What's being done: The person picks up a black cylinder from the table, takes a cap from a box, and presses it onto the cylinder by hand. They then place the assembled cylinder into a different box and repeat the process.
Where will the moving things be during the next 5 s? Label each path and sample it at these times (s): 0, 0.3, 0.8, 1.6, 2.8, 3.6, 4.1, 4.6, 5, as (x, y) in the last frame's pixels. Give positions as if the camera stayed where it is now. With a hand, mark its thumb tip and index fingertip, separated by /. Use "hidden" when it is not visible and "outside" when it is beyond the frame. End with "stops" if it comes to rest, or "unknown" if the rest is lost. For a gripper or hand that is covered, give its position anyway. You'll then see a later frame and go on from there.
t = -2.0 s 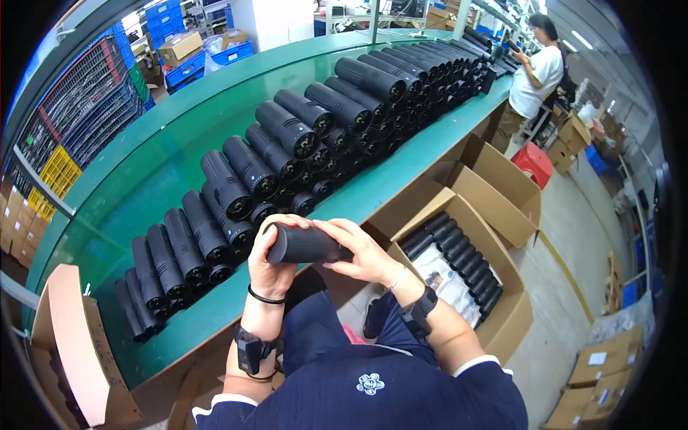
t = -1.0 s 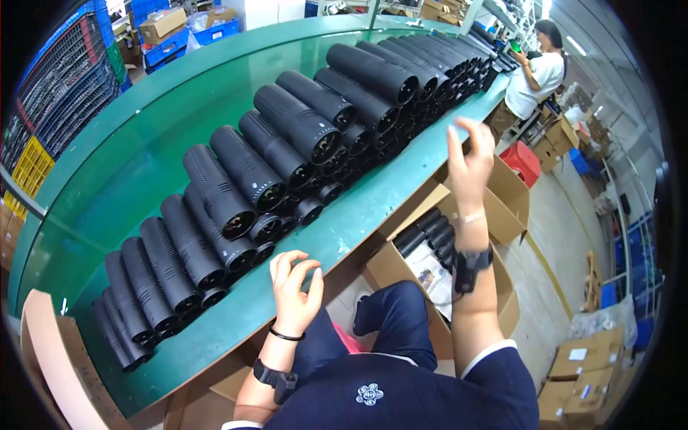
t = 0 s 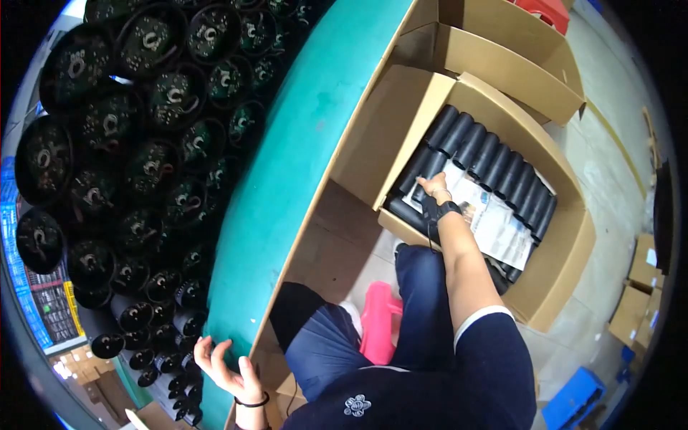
black ribbed cylinder: (432, 169) (440, 190) (257, 377) (204, 407) (191, 415) (254, 411) (268, 402) (267, 399) (269, 405)
round black cap: hidden (442, 176) (248, 373) (197, 403) (176, 408) (243, 395) (270, 394) (272, 392) (248, 398)
left hand: (244, 355)/(229, 344) (249, 355)/(229, 342) (277, 414)/(210, 368) (213, 411)/(179, 383) (178, 419)/(160, 390) (261, 414)/(257, 390) (288, 410)/(282, 383) (290, 401)/(278, 376) (273, 416)/(267, 383)
right hand: (414, 177)/(437, 174) (437, 210)/(448, 172) (275, 376)/(256, 348) (191, 406)/(174, 394) (207, 404)/(172, 388) (255, 404)/(233, 388) (280, 411)/(259, 390) (278, 410)/(255, 391) (247, 399)/(232, 389)

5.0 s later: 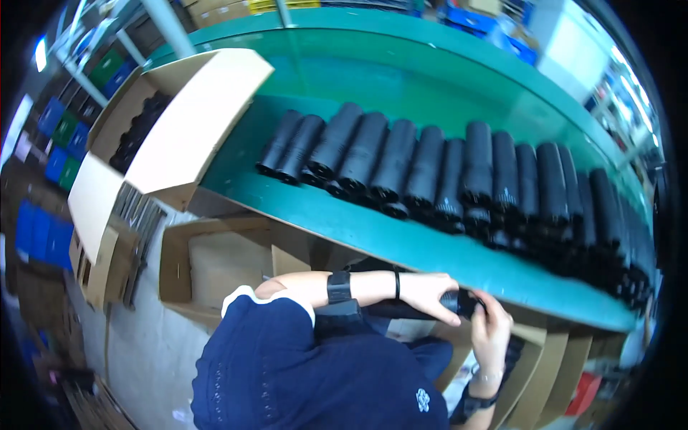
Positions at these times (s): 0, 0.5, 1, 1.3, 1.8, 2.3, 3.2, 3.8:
black ribbed cylinder: (417, 306) (317, 291) (122, 213) (135, 208) (140, 206) (127, 212) (502, 257) (472, 233)
round black cap: (469, 304) (489, 238) (145, 55) hidden hidden hidden hidden hidden
round black cap: hidden hidden hidden hidden hidden (164, 79) (551, 237) (548, 303)
left hand: (453, 326)/(447, 304) (365, 268)/(356, 226) (116, 176)/(139, 168) (136, 192)/(155, 171) (136, 211)/(155, 175) (125, 202)/(148, 181) (538, 233)/(524, 230) (480, 260)/(493, 222)
right hand: (480, 309)/(478, 292) (511, 214)/(480, 186) (143, 51)/(139, 53) (181, 86)/(184, 88) (182, 108)/(184, 101) (165, 69)/(165, 75) (543, 274)/(546, 203) (569, 319)/(563, 278)

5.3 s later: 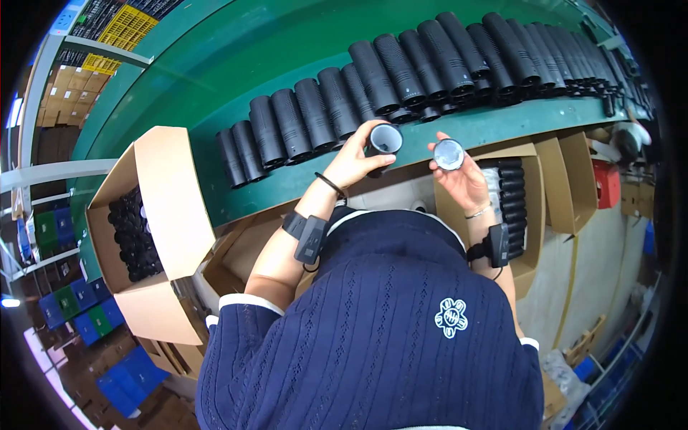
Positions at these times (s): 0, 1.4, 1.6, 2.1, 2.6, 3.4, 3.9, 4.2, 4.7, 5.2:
black ribbed cylinder: (381, 149) (378, 152) (378, 153) (377, 151) (374, 164) (383, 157) (370, 168) (375, 169) (363, 146) (332, 94)
round black cap: (448, 154) (404, 146) (403, 148) (401, 147) (374, 160) (384, 156) (344, 155) (333, 153) (324, 126) (307, 66)
left hand: (395, 159)/(389, 124) (410, 163)/(400, 132) (408, 160)/(400, 134) (404, 155)/(400, 135) (388, 172)/(377, 130) (395, 171)/(385, 131) (340, 139)/(366, 132) (329, 138)/(352, 139) (350, 148)/(363, 126) (342, 81)/(327, 84)
right hand: (470, 157)/(439, 134) (412, 159)/(404, 132) (409, 160)/(402, 133) (402, 161)/(401, 135) (378, 157)/(369, 142) (392, 139)/(381, 139) (387, 194)/(377, 143) (389, 195)/(385, 146) (376, 181)/(386, 137) (416, 175)/(411, 165)

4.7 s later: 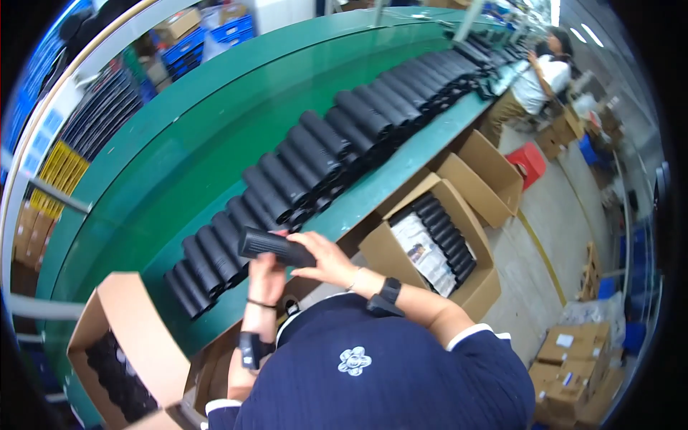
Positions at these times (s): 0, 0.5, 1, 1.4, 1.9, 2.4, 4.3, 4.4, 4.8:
black ribbed cylinder: (277, 248) (247, 212) (257, 204) stops
round black cap: (244, 242) (222, 194) (240, 182) hidden hidden hidden hidden hidden hidden
black ribbed cylinder: hidden hidden hidden hidden hidden (413, 267) (355, 289) stops
left hand: (267, 253)/(274, 232) (250, 200)/(242, 205) (263, 208)/(237, 198) (249, 208)/(233, 196) (411, 268)/(411, 258) (377, 291)/(373, 286) (363, 298)/(355, 276) (363, 298)/(356, 276) (356, 296)/(355, 278)
right hand: (299, 271)/(293, 235) (332, 255)/(325, 248) (363, 255)/(359, 252) (392, 277)/(390, 273) (442, 281)/(440, 279) (417, 260)/(416, 261) (364, 284)/(359, 274) (364, 284)/(359, 275) (358, 291)/(355, 276)

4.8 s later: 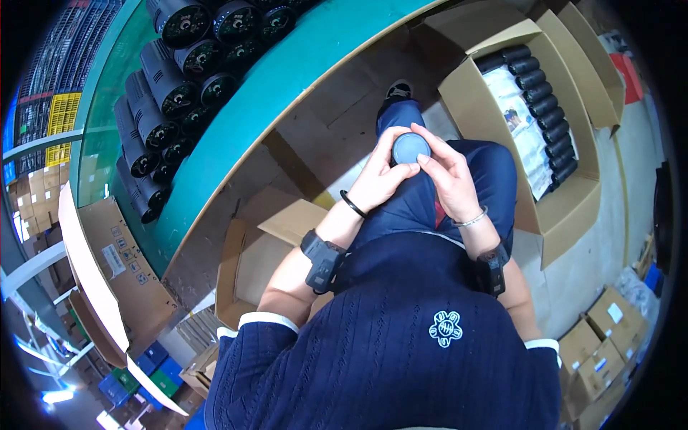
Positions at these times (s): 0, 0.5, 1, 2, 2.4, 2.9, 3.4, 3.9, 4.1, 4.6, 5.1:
black ribbed cylinder: (409, 155) (406, 167) (412, 160) (407, 182) (419, 173) (342, 193) (126, 360) (143, 333) (143, 331) (143, 338) (122, 341)
round black cap: (411, 149) (409, 161) (419, 150) (426, 177) (431, 172) outside (43, 328) hidden hidden hidden hidden
round black cap: hidden hidden hidden hidden hidden hidden hidden hidden hidden (83, 289) (312, 97)
left hand: (417, 169)/(415, 133) (420, 186)/(409, 136) (426, 177)/(420, 132) (431, 199)/(415, 173) (439, 192)/(431, 160) (392, 194)/(354, 129) (108, 354)/(104, 334) (136, 330)/(125, 314) (141, 332)/(126, 310) (144, 343)/(129, 319) (130, 355)/(114, 308)
right hand: (422, 159)/(414, 129) (407, 184)/(410, 138) (429, 172)/(425, 130) (438, 194)/(424, 162) (446, 181)/(433, 154) unknown

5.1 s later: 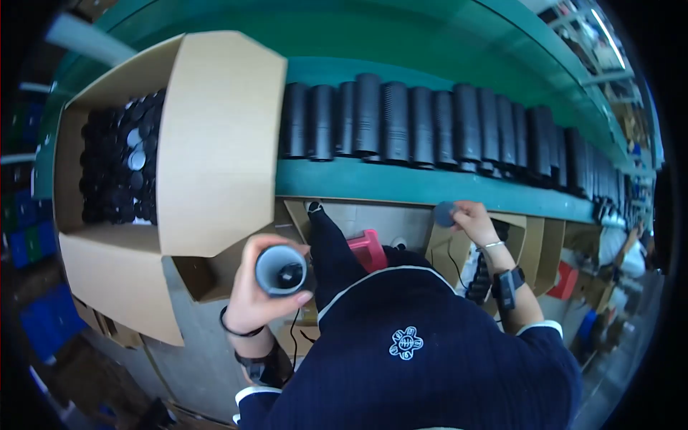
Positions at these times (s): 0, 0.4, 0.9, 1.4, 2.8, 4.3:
black ribbed cylinder: (282, 271) (439, 223) (445, 208) (447, 255) (461, 217) (447, 216)
round black cap: (445, 214) (475, 188) (486, 187) (475, 241) (470, 217) (459, 224)
left hand: (312, 291)/(289, 237) (447, 242)/(444, 207) (453, 223)/(456, 189) (452, 268)/(469, 238) (456, 227)/(473, 196) (460, 232)/(468, 196)
right hand: (450, 212)/(448, 205) (466, 201)/(478, 185) (477, 193)/(496, 181) (486, 248)/(485, 225) (475, 234)/(484, 214) (465, 227)/(463, 211)

